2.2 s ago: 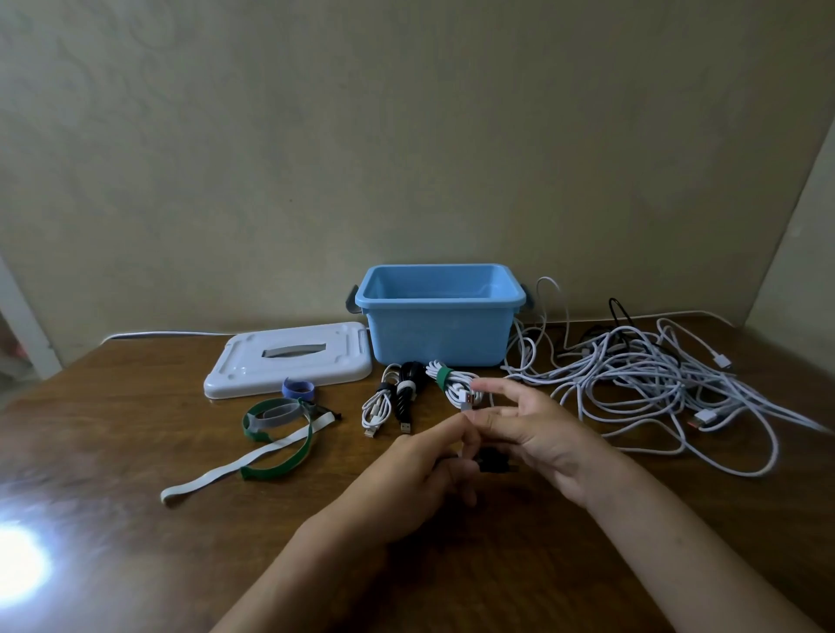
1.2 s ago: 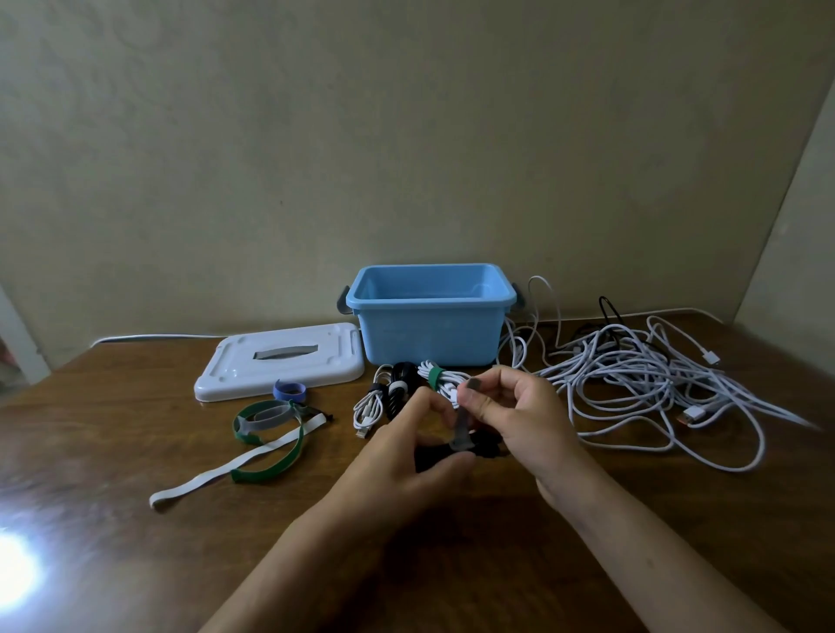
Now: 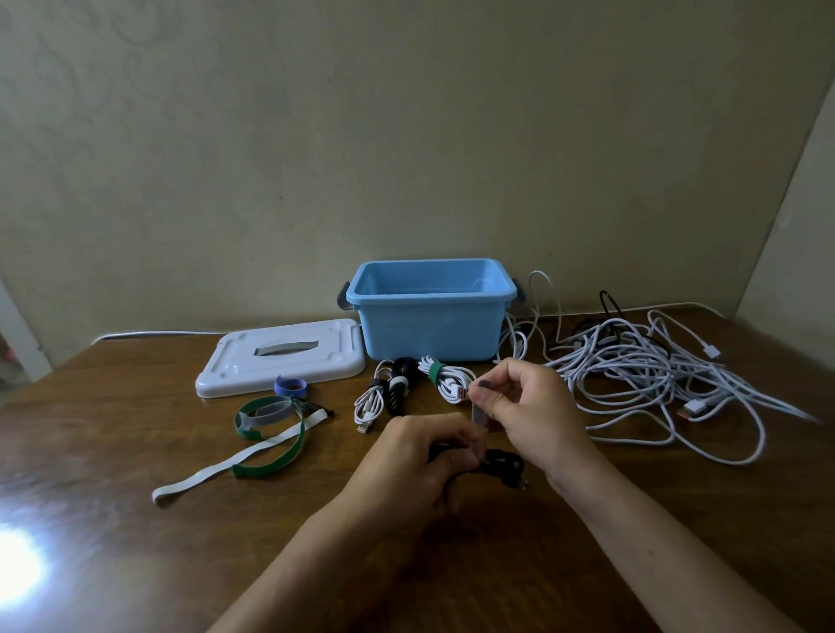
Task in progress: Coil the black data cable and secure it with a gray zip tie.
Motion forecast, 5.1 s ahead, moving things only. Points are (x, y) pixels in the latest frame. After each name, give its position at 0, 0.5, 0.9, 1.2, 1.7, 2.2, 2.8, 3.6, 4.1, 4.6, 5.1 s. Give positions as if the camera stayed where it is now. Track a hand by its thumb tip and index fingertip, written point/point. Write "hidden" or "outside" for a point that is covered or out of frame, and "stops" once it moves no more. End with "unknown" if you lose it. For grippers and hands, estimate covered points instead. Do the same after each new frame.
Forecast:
coiled black data cable: (483, 462) (470, 446) (454, 440) (451, 448) (456, 436) (446, 447) (451, 452) (439, 422) (434, 421) (427, 431) (419, 445)
gray cable tie strap: (480, 415) (462, 405) (457, 411) (464, 420) (462, 414) (462, 432) (465, 447) (460, 424) (455, 418) (450, 434) (444, 433)
left hand: (469, 453)/(482, 458) (462, 435)/(448, 430) (456, 438)/(454, 436) (463, 457)/(461, 443) (434, 423)/(461, 440) (451, 453)/(467, 430) (457, 458)/(461, 448) (439, 421)/(438, 411) (444, 438)/(439, 408) (439, 439)/(446, 418) (431, 413)/(451, 429)
right hand: (470, 385)/(472, 386) (457, 377)/(462, 381) (451, 388)/(453, 387) (452, 387)/(456, 387) (457, 377)/(456, 381) (441, 401)/(445, 402) (442, 419)/(447, 418) (447, 401)/(449, 407) (447, 403)/(446, 399) (435, 422)/(436, 417) (433, 422)/(432, 411)

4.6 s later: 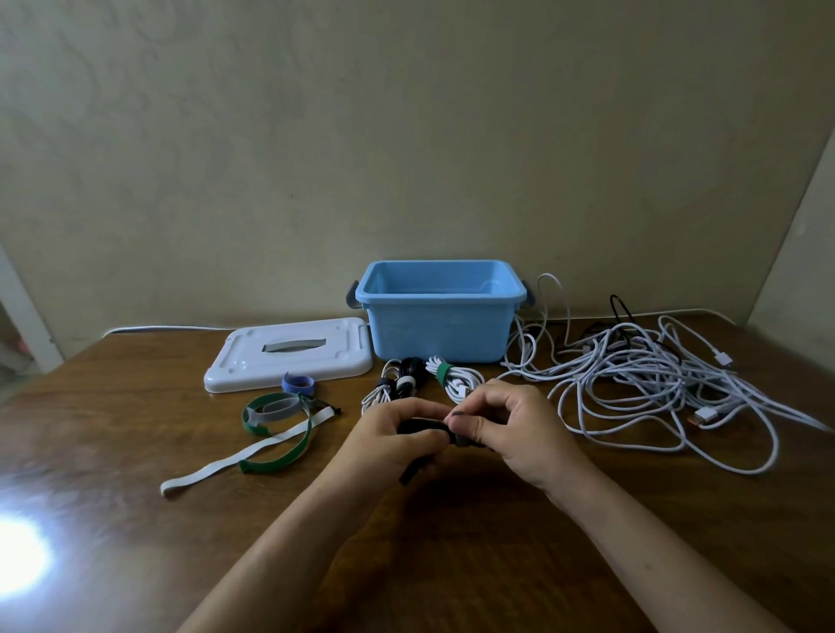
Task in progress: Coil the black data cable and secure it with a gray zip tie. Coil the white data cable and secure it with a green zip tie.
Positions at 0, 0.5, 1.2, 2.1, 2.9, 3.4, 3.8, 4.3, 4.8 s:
coiled black data cable: (436, 431) (424, 445) (432, 422) (446, 417) (416, 374) (431, 381) stops
gray cable tie strap: (459, 435) (454, 433) hidden (448, 403) (425, 372) stops
long white data cable: (575, 377) (575, 377) (575, 377) (575, 377) (575, 377) (549, 381) (558, 403) (537, 366) (546, 361)
left hand: (447, 439)/(454, 418) (440, 413)/(459, 429) (449, 434)/(451, 416) (440, 421)/(439, 395) (389, 396)/(397, 384) (406, 414)/(407, 355) (412, 412)/(418, 369) (416, 407)/(428, 375) (415, 407)/(427, 377)
right hand: (443, 422)/(445, 417) (442, 422)/(441, 411) (440, 416)/(443, 402) (445, 400)/(465, 362) (416, 370)/(424, 351) (556, 391)/(557, 359) (558, 375)/(545, 381) (533, 327)/(535, 341) (565, 302)/(555, 314)

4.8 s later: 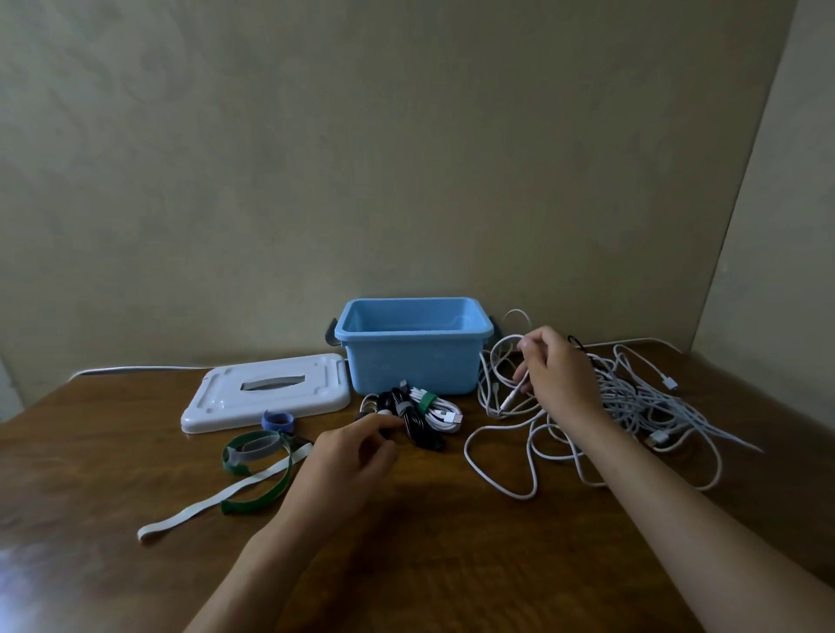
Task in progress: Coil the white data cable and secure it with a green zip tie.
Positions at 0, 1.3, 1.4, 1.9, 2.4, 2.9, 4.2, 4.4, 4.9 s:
long white data cable: (511, 392) (389, 425) (380, 427) (355, 410) (356, 423) (398, 436) (381, 422) (353, 416) (339, 402)
left hand: (393, 440)/(404, 410) (363, 401)/(381, 427) (353, 398)/(368, 430) (350, 388)/(380, 402) (384, 416)/(357, 421) (411, 438)/(399, 443) (400, 411)/(414, 428) (362, 390)/(371, 418) (356, 384)/(364, 412)
right hand: (526, 337)/(518, 348) (403, 447)/(405, 446) (394, 449)/(398, 449) (369, 468)/(371, 468) (384, 450)/(396, 455) (386, 448)/(402, 444) (389, 445)/(403, 476) (400, 430)/(412, 444) (362, 485)/(351, 472)

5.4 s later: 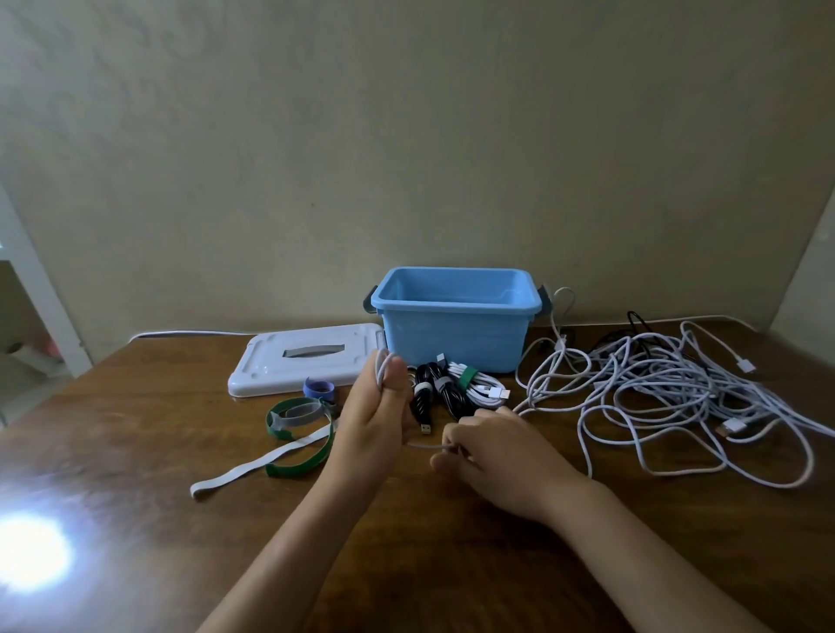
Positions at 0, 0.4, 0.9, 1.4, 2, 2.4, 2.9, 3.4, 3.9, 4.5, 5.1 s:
long white data cable: (385, 373) (372, 390) (393, 384) (428, 399) (414, 385) (400, 386) (379, 375) (372, 370) (389, 388) (421, 408) (402, 386)
left hand: (399, 352)/(412, 387) (371, 351)/(369, 377) (415, 370)/(401, 384) (435, 403)/(430, 413) (431, 375)/(446, 377) (418, 371)/(428, 401) (396, 357)/(420, 379) (391, 354)/(396, 376) (450, 450)/(402, 378) (429, 412)/(423, 410) (420, 376)/(420, 405)
right hand: (428, 449)/(452, 458) (461, 407)/(460, 415) (469, 372)/(462, 392) (474, 368)/(485, 391) (441, 406)/(438, 412) (436, 413)/(444, 430) (394, 462)/(395, 465) (447, 437)/(444, 437) (427, 440)/(423, 443) (453, 402)/(465, 406) (483, 366)/(485, 385)

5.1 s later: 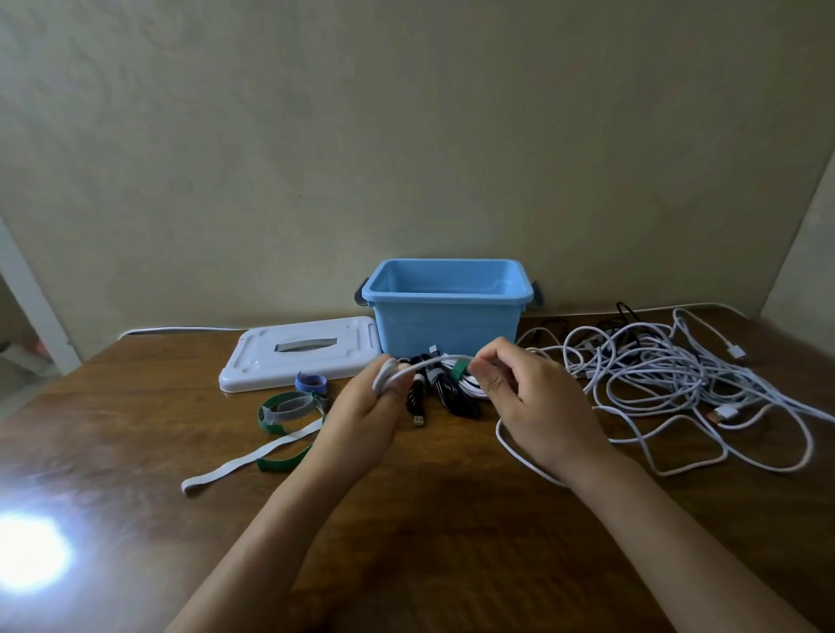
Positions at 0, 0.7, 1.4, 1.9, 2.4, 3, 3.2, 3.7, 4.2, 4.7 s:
long white data cable: (391, 377) (397, 384) (350, 362) (365, 368) (414, 406) (411, 394) (407, 390) (363, 371) (387, 383) (374, 373)
left hand: (410, 367)/(410, 397) (420, 361)/(423, 395) (369, 332)/(384, 377) (387, 349)/(393, 374) (471, 457)/(432, 413) (440, 390)/(431, 418) (437, 382)/(431, 403) (391, 350)/(395, 386) (413, 364)/(412, 402) (399, 353)/(398, 396)
right hand: (472, 356)/(475, 375) (417, 414)/(428, 457) (418, 456)/(441, 480) (423, 444)/(423, 444) (436, 410)/(436, 411) (473, 366)/(477, 380) (455, 383)/(454, 399) (439, 409)/(442, 408) (408, 448)/(411, 456) (410, 453)/(419, 466)

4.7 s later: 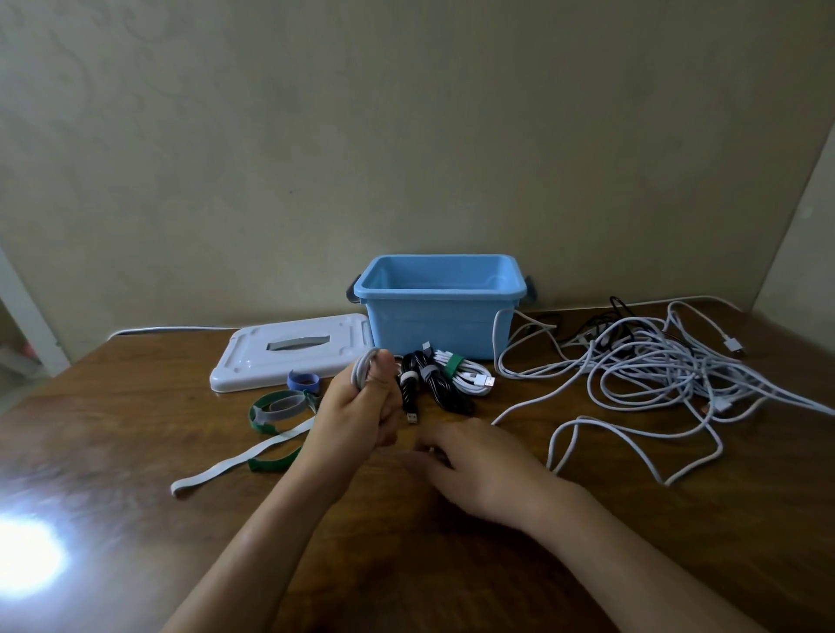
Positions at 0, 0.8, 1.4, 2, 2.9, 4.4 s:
long white data cable: (365, 371) (371, 382) (430, 418) (402, 389) (363, 372) (412, 405)
left hand: (390, 350)/(390, 393) (403, 370)/(400, 401) (454, 427)/(453, 435) (437, 385)/(436, 400) (385, 354)/(395, 382) (444, 427)/(426, 407)
right hand: (402, 451)/(413, 464) (415, 443)/(434, 433) (430, 390)/(462, 400) (444, 377)/(462, 417) (411, 438)/(416, 437) (427, 392)/(454, 394)

